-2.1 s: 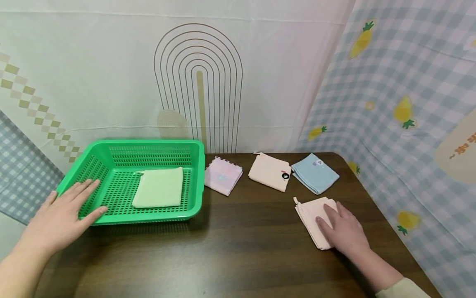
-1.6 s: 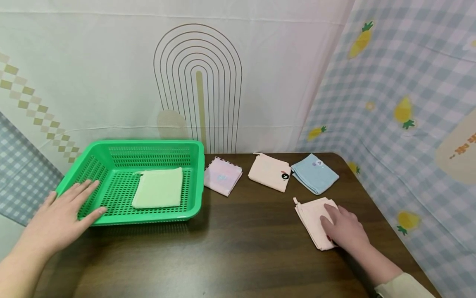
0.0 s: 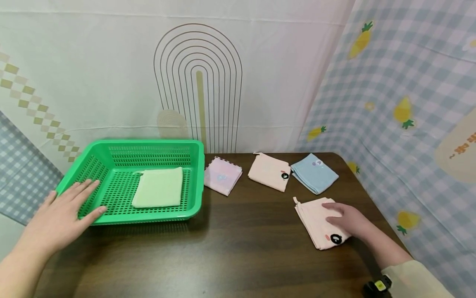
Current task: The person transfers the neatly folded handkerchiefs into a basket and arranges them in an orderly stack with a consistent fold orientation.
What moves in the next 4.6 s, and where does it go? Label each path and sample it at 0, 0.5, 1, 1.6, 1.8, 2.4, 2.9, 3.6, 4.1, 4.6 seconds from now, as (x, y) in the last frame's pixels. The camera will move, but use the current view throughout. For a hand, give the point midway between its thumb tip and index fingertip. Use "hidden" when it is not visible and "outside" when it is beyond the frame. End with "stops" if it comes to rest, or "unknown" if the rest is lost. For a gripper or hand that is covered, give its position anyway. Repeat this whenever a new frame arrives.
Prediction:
pale pink folded handkerchief with penguin patch: (324, 223) (323, 222) (323, 218) (321, 216) (322, 216) (319, 212) (311, 211) (298, 209) (288, 200) (279, 194)
right hand: (325, 212) (326, 212) (327, 208) (327, 208) (328, 208) (327, 205) (321, 202) (313, 198) (305, 191) (294, 187)

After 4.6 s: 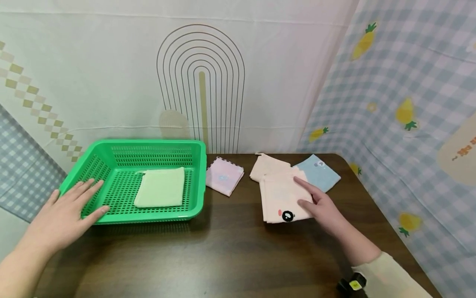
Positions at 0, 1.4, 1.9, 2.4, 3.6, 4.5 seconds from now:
pale pink folded handkerchief with penguin patch: (286, 195) (264, 183) (254, 180) (242, 176) (218, 171) (198, 173)
right hand: (296, 188) (275, 176) (267, 173) (256, 169) (233, 165) (211, 166)

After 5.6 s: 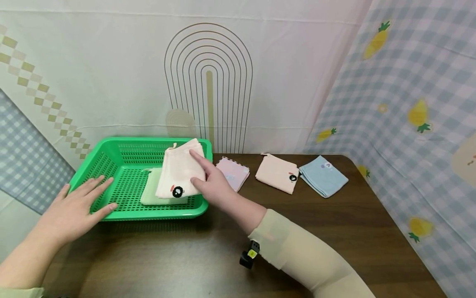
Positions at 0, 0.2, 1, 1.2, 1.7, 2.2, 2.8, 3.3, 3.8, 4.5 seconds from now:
pale pink folded handkerchief with penguin patch: (182, 171) (178, 171) (168, 173) (165, 172) (161, 173) (160, 174) (158, 177) (160, 181) (161, 182) (160, 176)
right hand: (192, 163) (188, 164) (175, 166) (171, 166) (166, 165) (165, 166) (163, 169) (168, 173) (170, 177) (168, 169)

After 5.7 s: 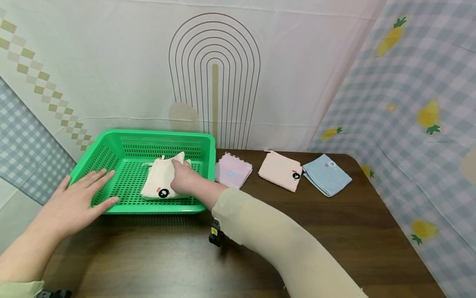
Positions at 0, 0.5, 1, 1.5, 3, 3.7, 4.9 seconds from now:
right hand: (176, 171) (178, 166) (174, 161) (166, 161) (190, 175) (215, 180) (238, 184)

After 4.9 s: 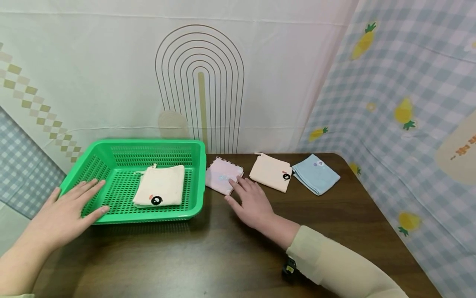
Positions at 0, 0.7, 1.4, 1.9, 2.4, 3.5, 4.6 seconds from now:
right hand: (229, 188) (231, 184) (231, 182) (229, 181) (228, 177) (233, 179) (233, 178)

